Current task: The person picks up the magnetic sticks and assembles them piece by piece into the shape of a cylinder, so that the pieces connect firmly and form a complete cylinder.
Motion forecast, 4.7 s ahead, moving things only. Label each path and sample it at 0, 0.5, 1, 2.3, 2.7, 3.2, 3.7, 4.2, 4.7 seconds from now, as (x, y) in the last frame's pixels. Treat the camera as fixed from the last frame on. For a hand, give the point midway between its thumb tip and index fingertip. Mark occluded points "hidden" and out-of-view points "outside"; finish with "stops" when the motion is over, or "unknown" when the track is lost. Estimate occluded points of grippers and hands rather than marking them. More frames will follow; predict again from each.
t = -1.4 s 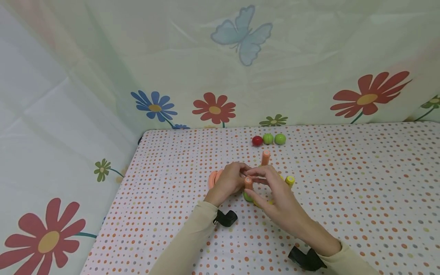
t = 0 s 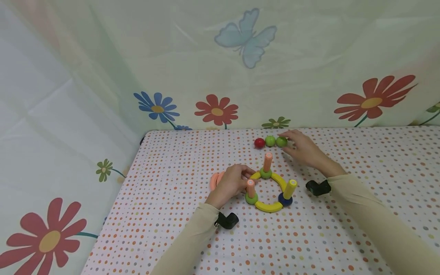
green magnetic ball: (282, 141) (282, 151) (285, 155) (272, 150) stops
green magnetic ball: (270, 141) (270, 141) (270, 141) (270, 141) (270, 141) (270, 141) (271, 140) (274, 144) (276, 162)
right hand: (291, 142) (292, 151) (291, 155) (277, 155) (275, 157) (279, 141) (282, 141) (283, 148) (284, 163)

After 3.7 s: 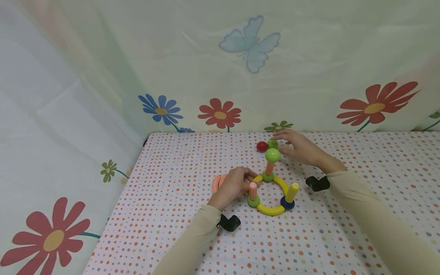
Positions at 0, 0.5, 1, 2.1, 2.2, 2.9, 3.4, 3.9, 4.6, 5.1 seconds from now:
green magnetic ball: (273, 144) (277, 148) (278, 165) (299, 167) (303, 163) (298, 183) stops
left hand: (268, 182) (268, 183) (268, 183) (268, 183) (268, 184) (267, 183) (267, 184) (269, 183) (267, 154) (277, 150)
right hand: (284, 145) (285, 151) (286, 167) (306, 170) (310, 169) (305, 189) (304, 190) (299, 205) (293, 205) (293, 205)

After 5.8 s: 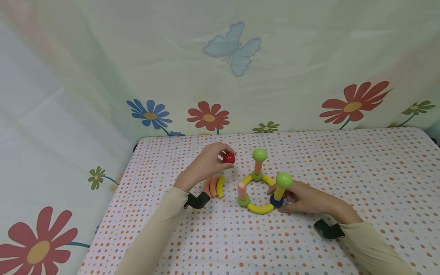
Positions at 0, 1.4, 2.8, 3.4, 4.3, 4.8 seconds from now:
red magnetic ball: (229, 158) (242, 182) stops
yellow curved magnetic stick: (220, 186) hidden (228, 184) (233, 164) (241, 163) (244, 160)
left hand: (244, 162) (257, 188) (240, 185) (247, 164) (254, 156) (255, 157)
right hand: (281, 201) (281, 201) (276, 154) (268, 157) (261, 165) (250, 189)

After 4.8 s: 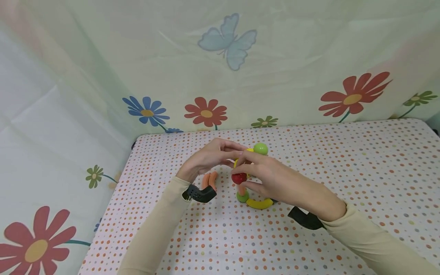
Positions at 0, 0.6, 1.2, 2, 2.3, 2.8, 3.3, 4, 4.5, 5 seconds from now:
green magnetic ball: (261, 149) (261, 149) (261, 149) (259, 148) (269, 151) (283, 168) (280, 181) stops
green magnetic ball: (282, 176) (282, 176) (282, 176) (283, 175) (278, 185) (251, 188) (240, 181) stops
red magnetic ball: (239, 177) (240, 176) (240, 176) (241, 175) (238, 168) (248, 151) (257, 151) stops
yellow curved magnetic stick: (242, 155) (243, 157) (243, 157) (242, 155) (248, 152) (268, 151) (275, 160) stops
pink curved magnetic stick: (212, 180) (212, 180) (212, 180) (212, 180) (212, 180) (212, 180) (212, 180) (215, 178) (221, 179) (227, 160)
left hand: (253, 152) (249, 157) (257, 198) (257, 196) (253, 191) (257, 172) (261, 170) (229, 175) (233, 178) (241, 158)
right hand: (248, 184) (268, 173) (270, 170) (264, 170) (271, 174) (281, 188) (288, 196) (271, 148) (262, 155) (262, 155)

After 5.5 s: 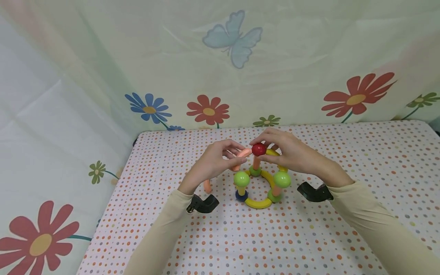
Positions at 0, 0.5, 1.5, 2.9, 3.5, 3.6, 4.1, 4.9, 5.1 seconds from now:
green magnetic ball: (282, 180) (282, 180) hidden (285, 179) (257, 192) (250, 189) (236, 178) stops
green magnetic ball: (241, 180) (241, 180) (241, 177) (242, 177) (246, 156) (249, 153) (256, 150) stops
red magnetic ball: (258, 149) (259, 153) (260, 146) (261, 150) (284, 167) (285, 172) (277, 180) stops
yellow curved magnetic stick: (278, 158) (278, 158) (278, 158) (280, 159) (280, 187) (274, 190) (257, 190) stops
pink curved magnetic stick: (241, 157) (240, 160) (238, 161) (242, 157) (267, 152) (270, 153) (275, 159) stops
left hand: (255, 156) (253, 154) (251, 155) (259, 186) (258, 175) (260, 173) (264, 170) (220, 172) (221, 176)
right hand: (265, 154) (260, 162) (251, 180) (262, 174) unknown

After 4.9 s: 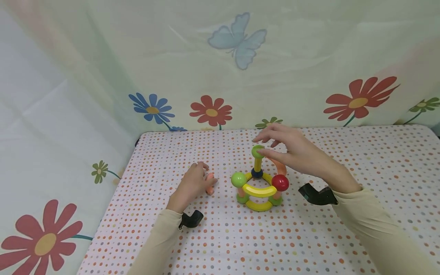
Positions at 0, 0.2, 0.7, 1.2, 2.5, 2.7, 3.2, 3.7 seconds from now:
pink curved magnetic stick: (210, 183) (210, 181) (215, 174) (234, 159) (241, 157) stops
left hand: (222, 173) (223, 177) (229, 172) (250, 157) (256, 153) (256, 153) (256, 154) (255, 156)
right hand: (269, 152) (265, 157) (267, 156) (267, 157) (246, 185) (246, 184) (249, 177) (286, 161)

